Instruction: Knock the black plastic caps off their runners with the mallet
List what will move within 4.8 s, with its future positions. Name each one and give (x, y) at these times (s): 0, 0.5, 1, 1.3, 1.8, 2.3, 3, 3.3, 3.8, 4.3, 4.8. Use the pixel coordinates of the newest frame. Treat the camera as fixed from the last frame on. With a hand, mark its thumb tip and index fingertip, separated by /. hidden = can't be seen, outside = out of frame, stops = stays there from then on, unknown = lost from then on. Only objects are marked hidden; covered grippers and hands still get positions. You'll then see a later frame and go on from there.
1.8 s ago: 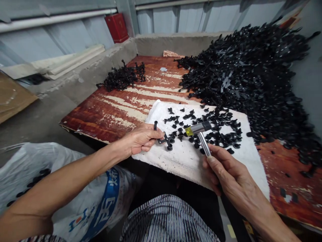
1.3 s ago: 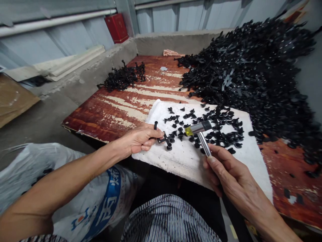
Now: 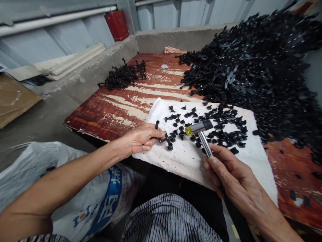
yellow-tipped mallet: (205, 145) (205, 145) (204, 145) (203, 139) (184, 141) (184, 141) (194, 144) (203, 148) (205, 146) stops
black plastic runner: (164, 138) (164, 138) (163, 138) (164, 138) (163, 138) (163, 139) (161, 148) (166, 149) (169, 150) stops
left hand: (164, 135)/(162, 136) (164, 135)/(162, 136) (163, 136)/(161, 136) (165, 134)/(162, 134) (165, 135)/(162, 136) (166, 136)/(162, 136) (166, 138)/(161, 143) (179, 141)/(168, 144) stops
right hand: (207, 155)/(200, 149) (208, 155)/(201, 149) (206, 156)/(198, 146) (209, 159)/(199, 130) (212, 165)/(191, 135) (209, 166)/(192, 136) (212, 160)/(192, 138) (214, 161)/(198, 140) (216, 158)/(200, 138) stops

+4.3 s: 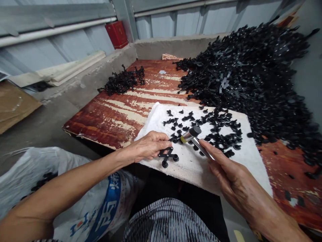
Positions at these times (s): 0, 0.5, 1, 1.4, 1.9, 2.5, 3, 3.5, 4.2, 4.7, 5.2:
yellow-tipped mallet: (202, 148) (203, 148) (202, 148) (202, 147) (210, 138) (201, 139) (205, 139) (199, 144) (183, 137) (198, 144) (199, 145)
black plastic runner: (168, 153) (168, 153) (166, 154) (166, 152) (166, 153) (173, 161) (181, 153) (173, 159) (160, 148) (161, 144) (162, 143)
left hand: (175, 144)/(169, 149) (176, 144)/(169, 149) (172, 143)/(166, 149) (171, 143)/(167, 148) (170, 143)/(166, 148) (176, 153)/(172, 159) (171, 142)/(168, 152) (176, 143)/(173, 155) (167, 143)/(160, 149) (168, 139)/(162, 144) (168, 139)/(163, 144)
right hand: (214, 160)/(198, 141) (213, 160)/(200, 140) (214, 160)/(199, 141) (212, 160)/(197, 139) (213, 162)/(206, 129) (193, 151)/(190, 147) (197, 148)/(198, 153) (191, 154)/(192, 160) (191, 148)/(179, 134) (200, 152)/(196, 143) (202, 154)/(198, 144)

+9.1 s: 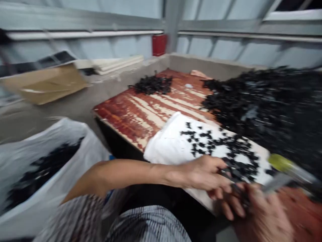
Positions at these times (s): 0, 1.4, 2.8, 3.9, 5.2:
yellow-tipped mallet: (276, 184) (266, 184) (264, 176) (230, 166) (198, 124)
black plastic runner: (234, 182) (179, 138) (178, 132) stops
left hand: (277, 217)/(254, 210) (181, 132)/(179, 136) (182, 128)/(178, 129) (179, 127)/(178, 129) (179, 127)/(178, 129)
right hand: (252, 183)/(244, 187) (245, 185)/(240, 190) (250, 180)/(241, 180) (227, 180)/(229, 162) (209, 140)/(200, 121)

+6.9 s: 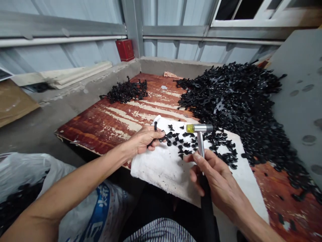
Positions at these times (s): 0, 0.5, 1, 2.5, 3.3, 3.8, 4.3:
yellow-tipped mallet: (201, 148) (204, 158) (204, 157) (184, 129) (186, 129) (187, 129) (184, 148)
black plastic runner: (159, 137) (161, 134) (161, 135) (162, 133) (161, 134) (162, 134) (160, 145)
left hand: (166, 134)/(163, 134) (165, 133)/(162, 133) (165, 133)/(164, 134) (165, 133)/(163, 131) (165, 135)/(163, 133) (165, 134)/(164, 133) (161, 138)/(160, 140)
right hand: (192, 151)/(189, 161) (196, 163)/(195, 171) (197, 163)/(196, 170) (192, 143)/(180, 123) unknown

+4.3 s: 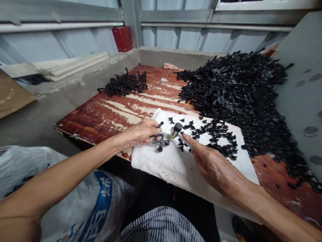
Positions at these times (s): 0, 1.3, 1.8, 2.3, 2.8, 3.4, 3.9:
yellow-tipped mallet: (184, 141) (207, 159) (207, 159) (195, 142) (183, 138) (192, 146) (209, 150)
black plastic runner: (160, 138) (167, 150) (164, 150) (166, 148) (164, 149) (175, 166) (180, 162)
left hand: (160, 131)/(159, 132) (172, 141)/(166, 147) (169, 142)/(163, 148) (169, 141)/(163, 147) (169, 142)/(163, 147) (181, 157)/(173, 162) (183, 154)/(172, 166)
right hand: (194, 154)/(179, 137) (210, 169)/(203, 149) (209, 168)/(202, 150) (202, 155)/(191, 133) (196, 155)/(188, 132) (184, 150)/(187, 151) (197, 157)/(199, 161)

